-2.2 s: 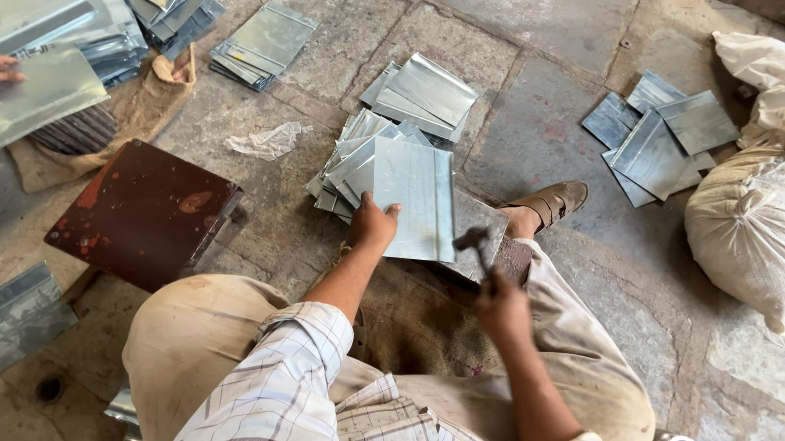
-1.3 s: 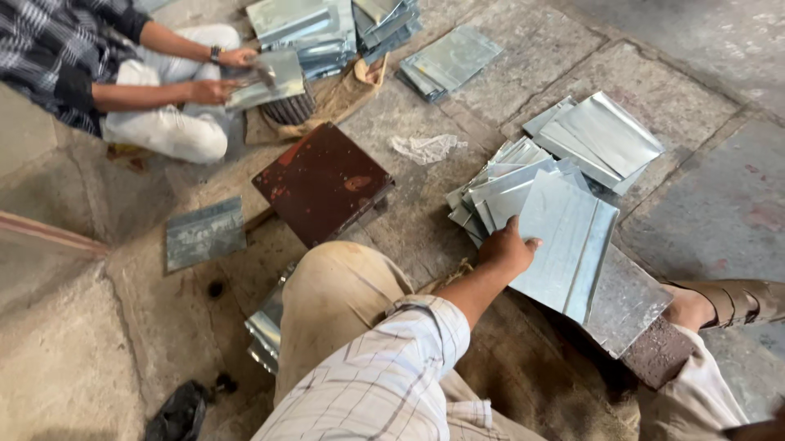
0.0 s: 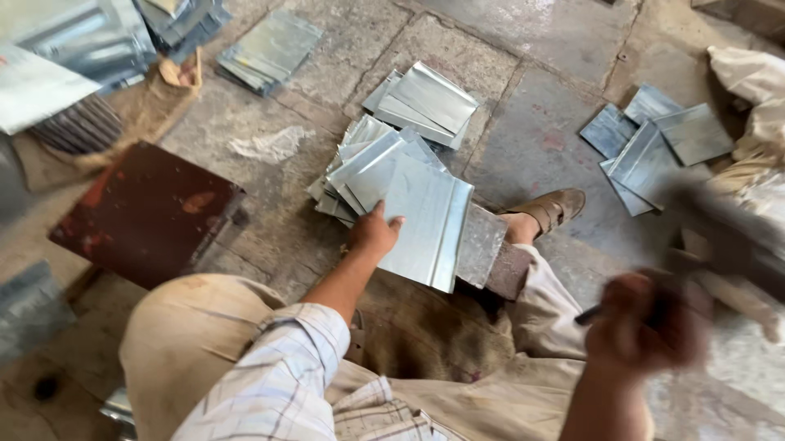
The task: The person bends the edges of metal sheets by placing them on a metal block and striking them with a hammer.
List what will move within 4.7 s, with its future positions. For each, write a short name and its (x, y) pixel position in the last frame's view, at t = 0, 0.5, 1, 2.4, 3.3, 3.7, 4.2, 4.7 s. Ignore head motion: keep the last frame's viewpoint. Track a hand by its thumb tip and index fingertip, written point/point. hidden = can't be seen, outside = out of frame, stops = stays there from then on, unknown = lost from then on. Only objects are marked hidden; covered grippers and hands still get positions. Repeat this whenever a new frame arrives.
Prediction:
ball-peen hammer: (687, 260) (547, 243) (476, 261) (516, 245) (740, 344) (511, 240) (488, 254) (546, 261)
galvanized metal sheet with a ridge: (423, 224) (421, 223) (419, 227) (412, 237) (408, 248) (407, 249) (404, 251) (403, 254)
left hand: (403, 219)/(379, 201) (401, 217)/(380, 198) (402, 222)/(379, 199) (395, 223)/(366, 208) (390, 232)/(360, 217) (390, 234)/(359, 213) stops
right hand: (634, 283)/(639, 281) (540, 268)/(547, 265) (488, 282)/(494, 269) (516, 268)/(516, 267) (693, 343)/(724, 317) (507, 260)/(523, 253) (495, 267)/(504, 258) (537, 271)/(533, 270)

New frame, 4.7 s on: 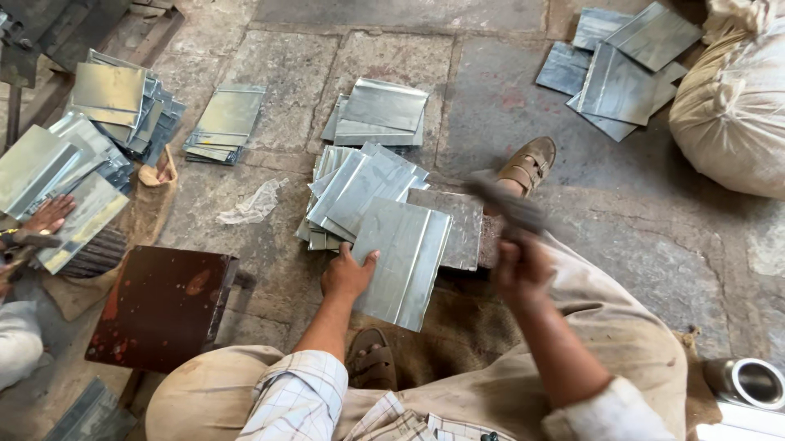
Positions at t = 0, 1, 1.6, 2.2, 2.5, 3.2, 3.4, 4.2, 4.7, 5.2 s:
ball-peen hammer: (513, 225) (510, 205) (496, 207) (508, 224) (449, 244) (459, 244) (457, 255) (521, 239) (680, 253) (501, 231)
galvanized metal sheet with a ridge: (399, 263) (398, 244) (393, 233) (379, 229) (374, 231) (371, 224) (369, 226) (408, 236) (382, 225) (383, 220)
left hand: (378, 254)/(347, 247) (375, 245)/(357, 252) (370, 236)/(348, 243) (354, 236)/(337, 246) (351, 235)/(332, 245) (344, 233)/(331, 242) (346, 234)/(334, 243) (364, 239)/(367, 248) (371, 232)/(346, 240) (372, 228)/(344, 237)
right hand: (507, 239)/(505, 238) (508, 234)/(514, 222) (498, 237)/(509, 224) (509, 253)/(516, 234) (461, 263)/(465, 251) (470, 268)/(473, 247) (468, 273)/(470, 257) (513, 239)/(512, 235) (698, 247)/(713, 238) (508, 261)/(514, 241)

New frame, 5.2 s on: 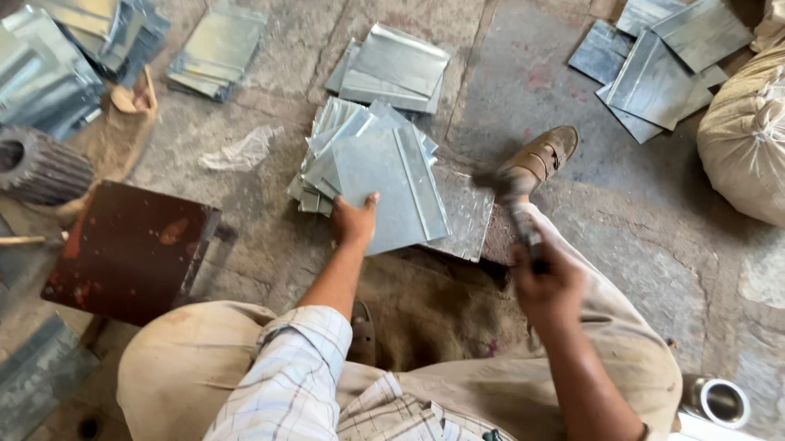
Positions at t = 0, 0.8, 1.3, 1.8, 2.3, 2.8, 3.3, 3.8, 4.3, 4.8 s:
ball-peen hammer: (521, 223) (622, 251) (553, 208) (502, 219) (470, 238) (561, 250) (632, 218) (577, 178) (487, 220) (472, 234)
galvanized metal sheet with a ridge: (391, 190) (394, 197) (395, 195) (397, 199) (397, 199) (399, 203) (399, 204) (398, 205) (401, 211) (400, 212)
left hand: (378, 197)/(347, 202) (381, 200)/(352, 205) (383, 203)/(354, 206) (384, 202)/(355, 206) (384, 204)/(356, 206) (384, 207)/(358, 208) stops
right hand: (523, 255)/(533, 235) (572, 270)/(578, 267) (549, 251)/(569, 225) (507, 248)/(523, 230) (482, 260)/(487, 242) (518, 251)/(524, 239) (575, 240)/(597, 222) (567, 221)/(581, 208) (489, 246)/(493, 233) (478, 259)/(477, 248)

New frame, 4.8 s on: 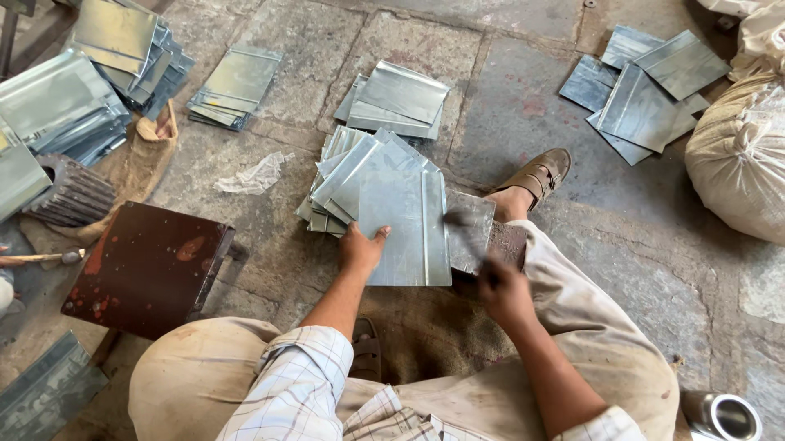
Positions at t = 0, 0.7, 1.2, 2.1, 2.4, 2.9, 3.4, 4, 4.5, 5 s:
ball-peen hammer: (473, 247) (474, 244) (512, 243) (520, 217) (567, 250) (602, 215) (544, 188) (549, 193) (505, 202) (486, 229)
galvanized metal sheet with a ridge: (404, 228) (406, 234) (406, 237) (404, 242) (405, 243) (405, 243) (403, 242) (415, 253) (421, 246) (418, 252)
left hand: (389, 229)/(361, 231) (391, 231)/(363, 230) (391, 232)/(360, 229) (389, 237)/(361, 234) (390, 239)/(361, 236) (388, 238)/(361, 234) (387, 239)/(356, 228) (399, 242)/(366, 225) stops
right hand: (480, 272)/(479, 262) (485, 270)/(489, 254) (504, 255)/(511, 245) (518, 243)/(525, 224) (528, 248)/(534, 244) (556, 243)/(557, 241) (535, 225)/(553, 208) (545, 235)/(546, 242) (510, 234)/(516, 235) (498, 259)/(499, 244)

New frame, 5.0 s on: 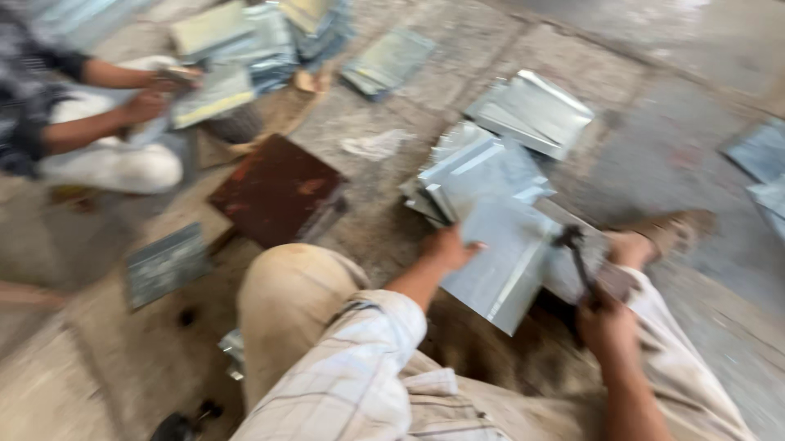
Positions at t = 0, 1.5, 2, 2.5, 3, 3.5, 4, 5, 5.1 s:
ball-peen hammer: (580, 263) (619, 242) (729, 232) (595, 238) outside (774, 186) (605, 223) outside outside
left hand: (485, 245)/(457, 220) (470, 248)/(443, 233) (478, 249)/(450, 232) (485, 251)/(456, 231) (487, 250)/(460, 229) (486, 250)/(460, 225) (485, 247)/(461, 227) (489, 249)/(465, 234) (489, 250)/(465, 234)
right hand: (584, 298)/(589, 283) (603, 266)/(612, 270) (687, 278)/(706, 267) (580, 270)/(592, 256) outside/(782, 307) (727, 250)/(735, 240) (600, 257)/(607, 257) outside (680, 282)/(682, 276)

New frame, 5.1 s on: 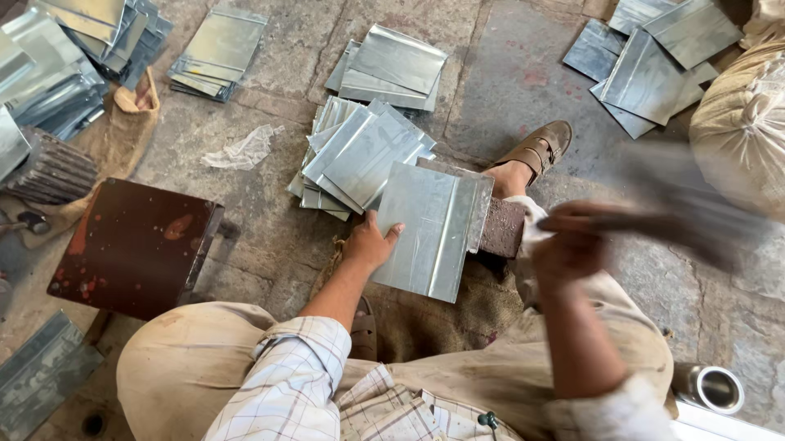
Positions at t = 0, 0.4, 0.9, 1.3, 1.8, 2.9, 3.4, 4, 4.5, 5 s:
ball-peen hammer: (650, 227) (610, 115) (481, 199) (705, 220) (644, 112) (535, 168) (491, 201) (470, 215) (691, 244) (616, 136)
galvanized metal sheet with a ridge: (423, 230) (422, 228) (421, 231) (423, 229) (424, 228) (425, 232) (421, 222) (423, 213) (430, 212) (427, 218)
left hand: (402, 227)/(375, 218) (401, 226)/(373, 213) (400, 224)/(374, 214) (401, 224)/(373, 212) (401, 225)/(374, 213) (402, 224)/(375, 213) (401, 215)/(374, 208) stops
right hand: (564, 211)/(564, 205) (596, 170)/(606, 159) (492, 230)/(497, 219) (589, 225)/(605, 216) (600, 184)/(617, 180) (532, 219)/(552, 196) (503, 240)/(509, 230) (491, 253)/(496, 236) (590, 241)/(601, 232) (601, 224)/(585, 223)

